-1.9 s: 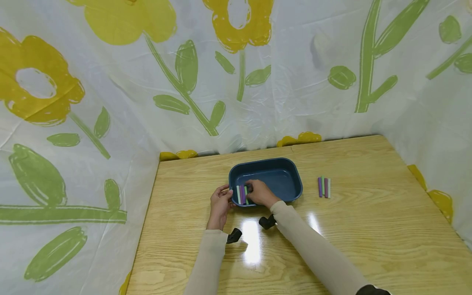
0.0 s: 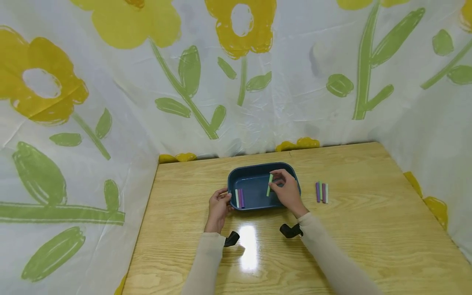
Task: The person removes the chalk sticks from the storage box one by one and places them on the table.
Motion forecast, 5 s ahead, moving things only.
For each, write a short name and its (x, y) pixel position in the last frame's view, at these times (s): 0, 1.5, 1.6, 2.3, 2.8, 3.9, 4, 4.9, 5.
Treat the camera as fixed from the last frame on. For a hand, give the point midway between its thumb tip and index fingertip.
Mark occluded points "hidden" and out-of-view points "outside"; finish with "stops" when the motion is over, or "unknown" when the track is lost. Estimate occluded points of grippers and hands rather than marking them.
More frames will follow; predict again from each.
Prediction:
green chalk stick: (269, 185) (331, 191) stops
right hand: (268, 179) (333, 184) (334, 185) (332, 184) (319, 180) (258, 184) (254, 185) (237, 188) (238, 189)

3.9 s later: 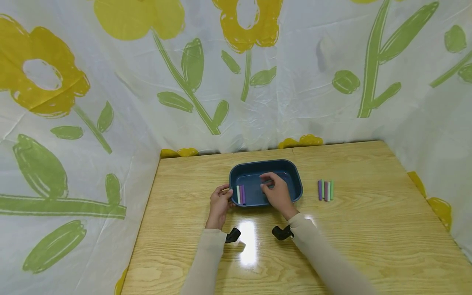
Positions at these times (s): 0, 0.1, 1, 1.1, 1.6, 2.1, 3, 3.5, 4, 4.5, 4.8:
purple chalk stick: (243, 194) (243, 194) (243, 194) (243, 194) (243, 194) (245, 193) (251, 189) (271, 185) (290, 181) (310, 182) (320, 185)
right hand: (260, 182) (256, 182) (239, 185) (239, 185) (241, 190) (241, 194) (249, 183) (269, 179) (291, 174) (310, 175) (322, 178)

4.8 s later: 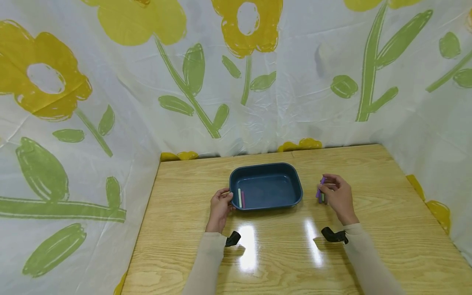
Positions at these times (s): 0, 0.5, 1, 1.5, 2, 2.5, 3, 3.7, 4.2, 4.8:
purple chalk stick: (320, 188) (333, 192) (339, 192) (335, 192) stops
right hand: (322, 181) (334, 184) (339, 186) (340, 185) (336, 183) (317, 176) (290, 175) (258, 184) (246, 184) (241, 186)

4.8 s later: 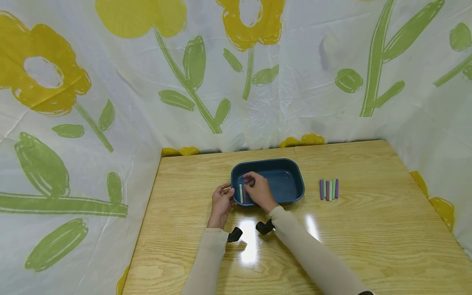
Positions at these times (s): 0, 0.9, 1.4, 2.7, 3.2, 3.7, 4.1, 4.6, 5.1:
pink chalk stick: (244, 195) (244, 194) (246, 191) (286, 179) (309, 179) (330, 183) (343, 187) (343, 190) (339, 192)
right hand: (242, 182) (242, 193) (244, 190) (285, 174) (310, 173) (331, 178) (344, 180) (344, 184) (345, 185)

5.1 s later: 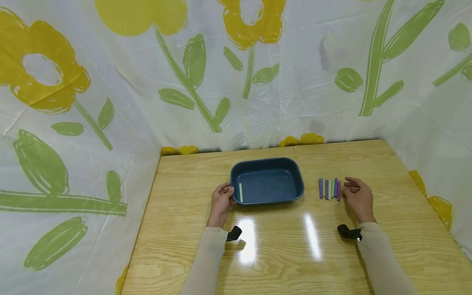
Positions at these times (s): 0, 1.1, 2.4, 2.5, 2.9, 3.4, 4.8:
white chalk stick: (240, 193) (240, 193) (240, 193) (240, 193) (241, 192) (241, 192) (276, 182)
right hand: (344, 184) (296, 173) (240, 181) (239, 182) (238, 187) (238, 192) (275, 176)

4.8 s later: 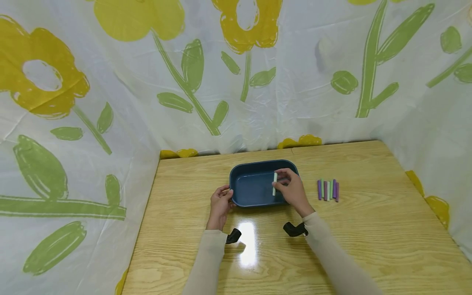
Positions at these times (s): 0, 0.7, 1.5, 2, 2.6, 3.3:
white chalk stick: (274, 184) (314, 180) (337, 186) (343, 190) stops
right hand: (273, 178) (314, 174) (339, 180) (343, 185) stops

